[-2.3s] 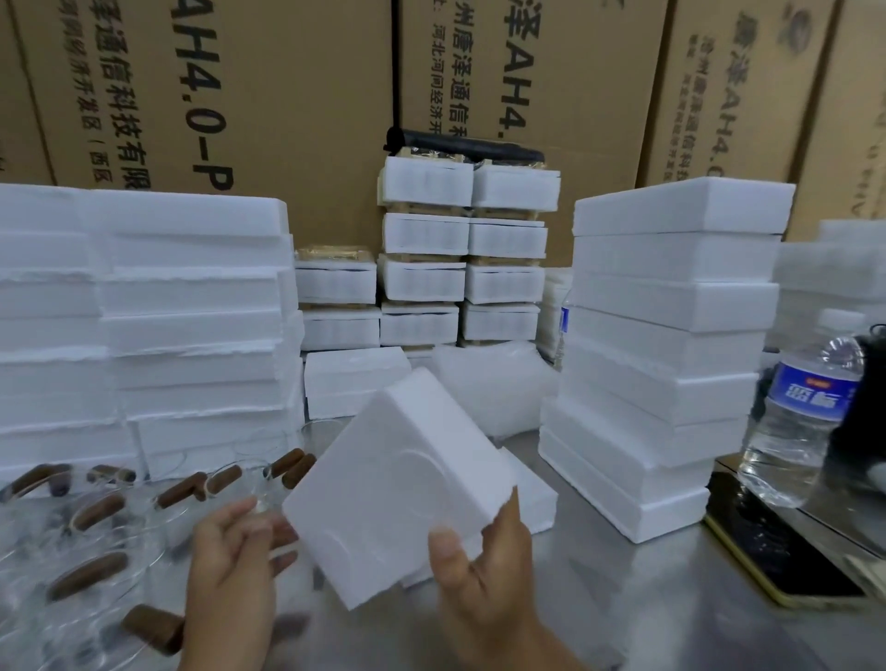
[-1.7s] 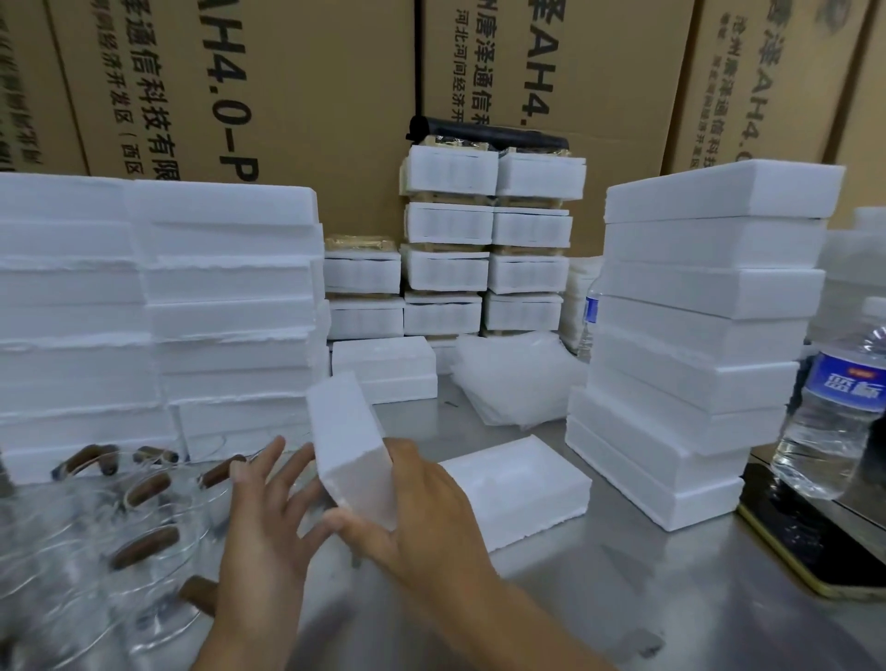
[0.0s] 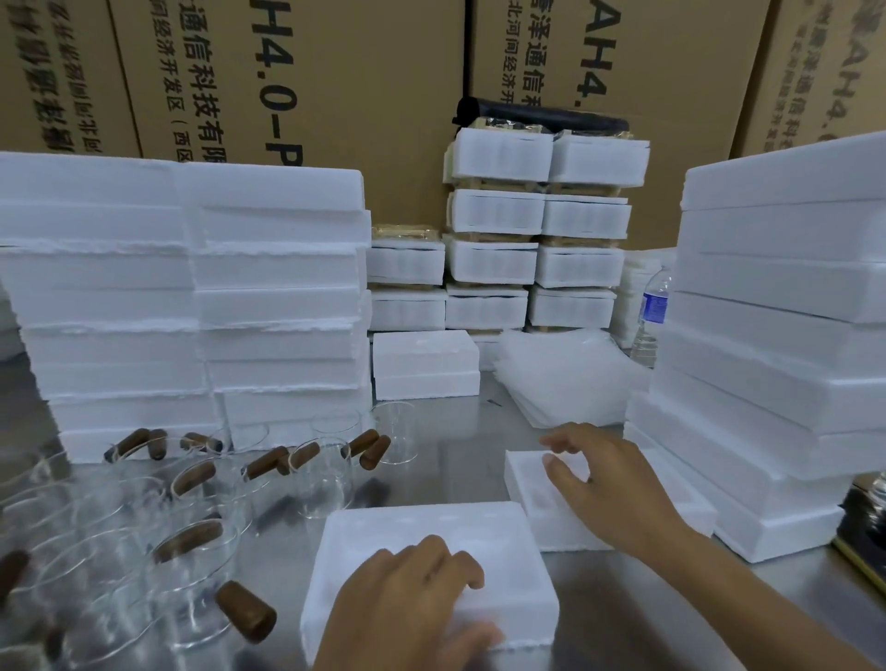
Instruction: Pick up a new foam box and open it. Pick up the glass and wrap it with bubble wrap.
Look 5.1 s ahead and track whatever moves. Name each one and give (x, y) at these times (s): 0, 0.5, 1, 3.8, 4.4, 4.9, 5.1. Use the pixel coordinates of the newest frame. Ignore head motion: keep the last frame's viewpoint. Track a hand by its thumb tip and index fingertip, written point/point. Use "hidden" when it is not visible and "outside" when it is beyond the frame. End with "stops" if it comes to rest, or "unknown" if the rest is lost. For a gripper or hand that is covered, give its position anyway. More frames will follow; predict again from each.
white foam box base: (432, 570) (441, 566) (444, 576) (446, 584) stops
glass cup with wooden handle: (393, 433) (390, 430) (402, 428) (295, 437) (398, 457) (514, 409) (559, 386)
bubble wrap sheet: hidden hidden hidden (440, 468) (391, 609) (391, 609) (390, 589)
left hand: (502, 641)/(479, 633) (492, 568)/(485, 561) (488, 573)/(483, 599) (267, 463)/(313, 394) (428, 438)/(382, 384) (544, 489)/(456, 399) (472, 485)/(439, 472)
right hand: (542, 453)/(533, 438) (384, 426)/(386, 447) (405, 437)/(394, 444) (480, 456)/(492, 479) (487, 470)/(496, 418) (547, 442)/(530, 428) (573, 424)/(560, 418)

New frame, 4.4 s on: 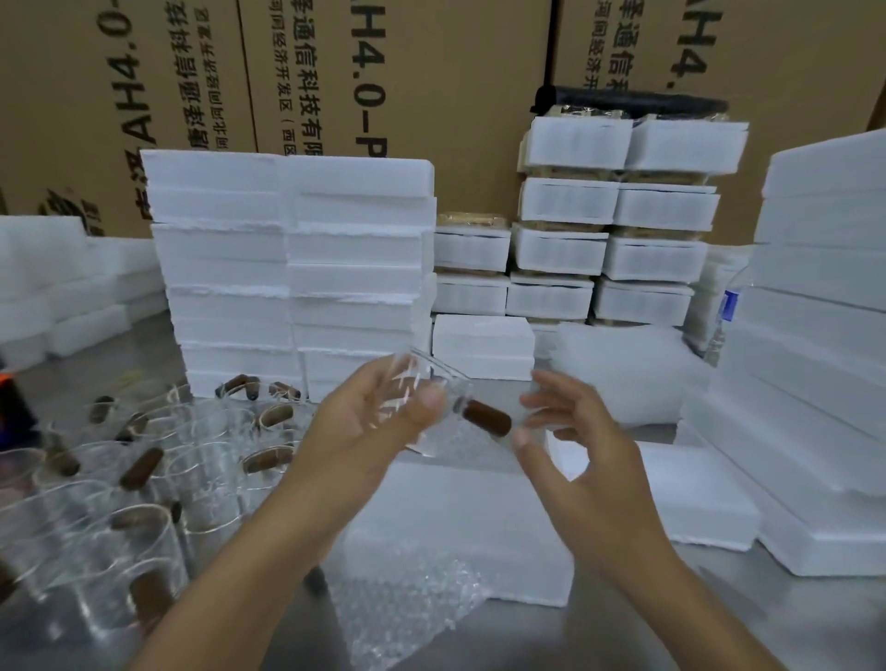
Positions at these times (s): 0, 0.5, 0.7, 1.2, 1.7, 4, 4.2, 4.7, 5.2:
glass cup with wooden handle: (426, 404) (552, 389) (601, 372) (587, 359) (536, 390) (494, 410) (468, 392) (462, 416) (466, 426)
bubble wrap sheet: (415, 553) (415, 553) (422, 529) (446, 517) (475, 464) (530, 429) (512, 401) (487, 374) (495, 366)
left hand: (448, 386)/(422, 346) (565, 460)/(497, 374) (505, 455)/(478, 441) (494, 425)/(502, 435) (454, 358)/(458, 359) (485, 391)/(516, 399) (462, 387)/(487, 373) (447, 389)/(471, 358) (456, 407)/(461, 385)
right hand: (510, 433)/(520, 386) (581, 424)/(566, 409) (611, 410)/(600, 404) (596, 398)/(579, 410) (563, 419)/(553, 435) (604, 394)/(589, 402) (652, 415)/(575, 417) (544, 319)/(528, 337) (544, 302)/(529, 314)

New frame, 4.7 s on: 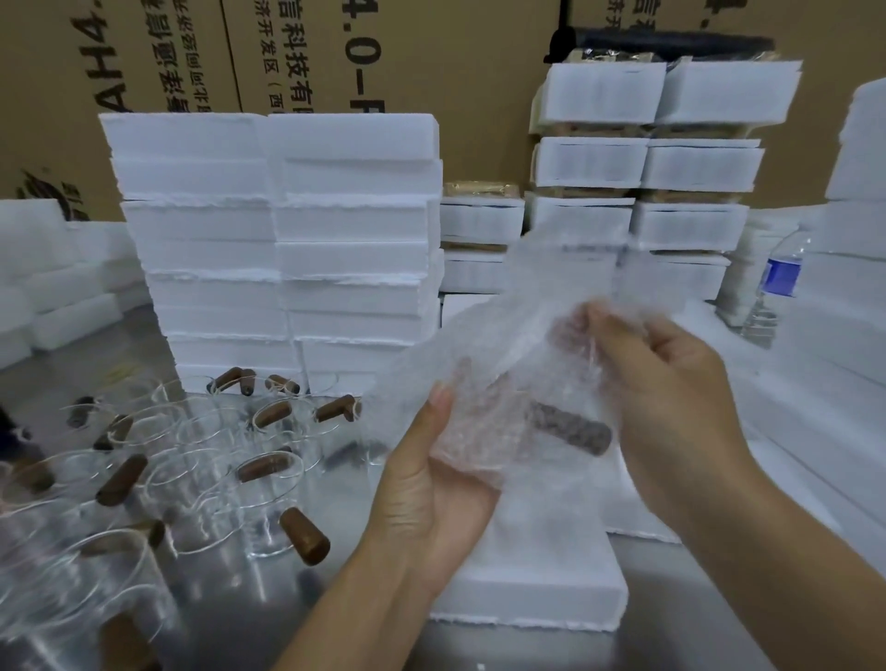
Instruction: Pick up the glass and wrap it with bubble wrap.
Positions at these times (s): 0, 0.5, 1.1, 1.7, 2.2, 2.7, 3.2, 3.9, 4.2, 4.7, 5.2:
glass cup with wooden handle: (485, 422) (490, 433) (470, 458) (519, 447) (501, 441) (499, 454) (485, 449) (499, 464) (494, 467) (468, 443) (448, 453)
bubble wrap sheet: (519, 374) (527, 363) (492, 395) (549, 391) (524, 392) (522, 405) (488, 431) (504, 456) (495, 465) (490, 443) (467, 457)
left hand: (468, 394)/(492, 349) (477, 412)/(483, 383) (411, 374)/(429, 390) (518, 534)/(508, 363) (521, 471)/(469, 349) (540, 459)/(540, 417) (545, 491)/(517, 415) (562, 496)/(516, 455) (559, 509)/(500, 414) (530, 465)/(482, 416) (468, 463)/(466, 418)
right hand: (584, 300)/(564, 322) (582, 278)/(564, 294) (570, 379)/(547, 391) (611, 360)/(588, 382) (617, 357)/(557, 358) (555, 393)/(552, 389) (498, 448)/(490, 439) (539, 407)/(530, 394) (535, 429)/(482, 456) (629, 360)/(542, 376) (512, 454)/(505, 453)

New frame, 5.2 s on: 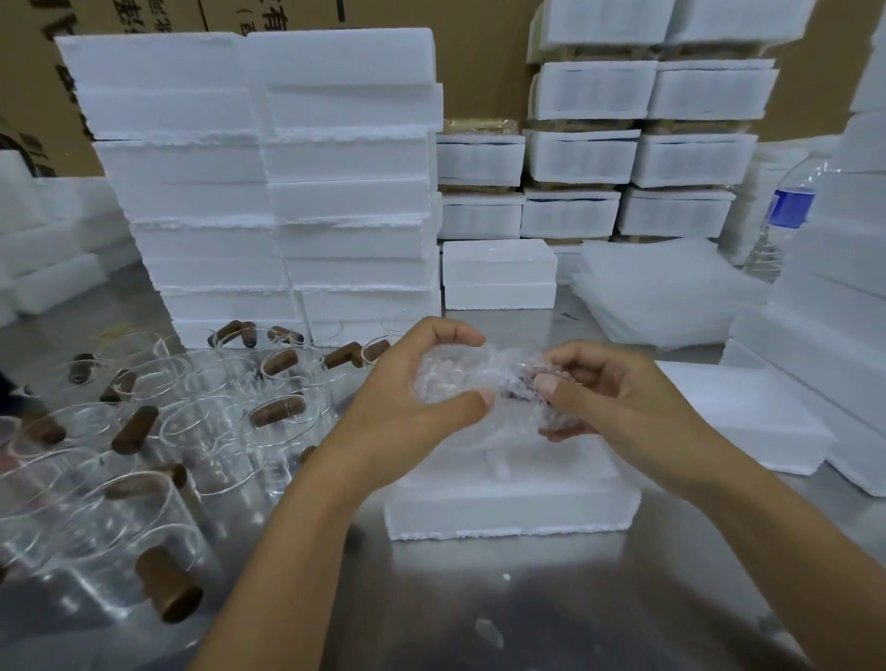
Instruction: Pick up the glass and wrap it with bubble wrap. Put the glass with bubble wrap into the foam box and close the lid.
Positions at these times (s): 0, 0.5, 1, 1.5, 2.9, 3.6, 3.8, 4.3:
white foam box lid: (727, 415) (727, 415) (727, 415) (727, 415) (648, 220) (595, 411) (561, 410) (554, 398)
glass cup with wooden handle: (468, 385) (476, 399) (471, 422) (461, 424) (485, 438) hidden hidden hidden
bubble wrap sheet: (487, 387) (488, 403) (482, 422) (475, 426) (499, 438) hidden hidden hidden
left hand: (489, 393)/(485, 349) (502, 418)/(497, 358) (490, 440)/(485, 382) (505, 455)/(473, 350) (503, 507)/(492, 396) (476, 570)/(453, 343) (490, 559)/(435, 310) (479, 477)/(442, 329)
right hand: (531, 383)/(525, 383) (515, 395)/(512, 386) (508, 426)/(503, 417) (671, 379)/(655, 362) (780, 242)/(727, 188) (585, 360)/(573, 379) (542, 355)/(557, 386) (582, 293)/(557, 296)

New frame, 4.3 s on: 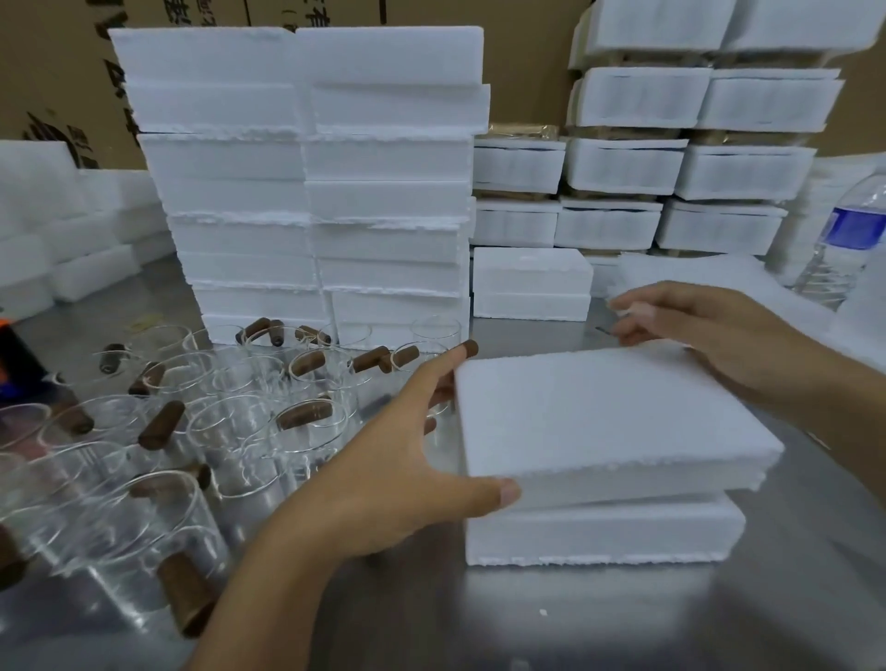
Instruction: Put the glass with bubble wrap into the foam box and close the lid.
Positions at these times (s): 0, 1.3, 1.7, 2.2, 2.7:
white foam box base: (602, 528) (599, 532) (591, 534) (583, 537) (587, 550)
white foam box lid: (609, 422) (586, 438) (579, 436) (581, 438) (585, 446)
left hand: (524, 504)/(485, 340) (535, 519)/(486, 361) (533, 512)/(491, 359) (539, 501)/(506, 357) (557, 517)/(533, 400)
right hand: (640, 309)/(607, 310) (686, 419)/(651, 378) (674, 418)/(630, 386) (696, 409)/(637, 405) (729, 585)/(735, 405)

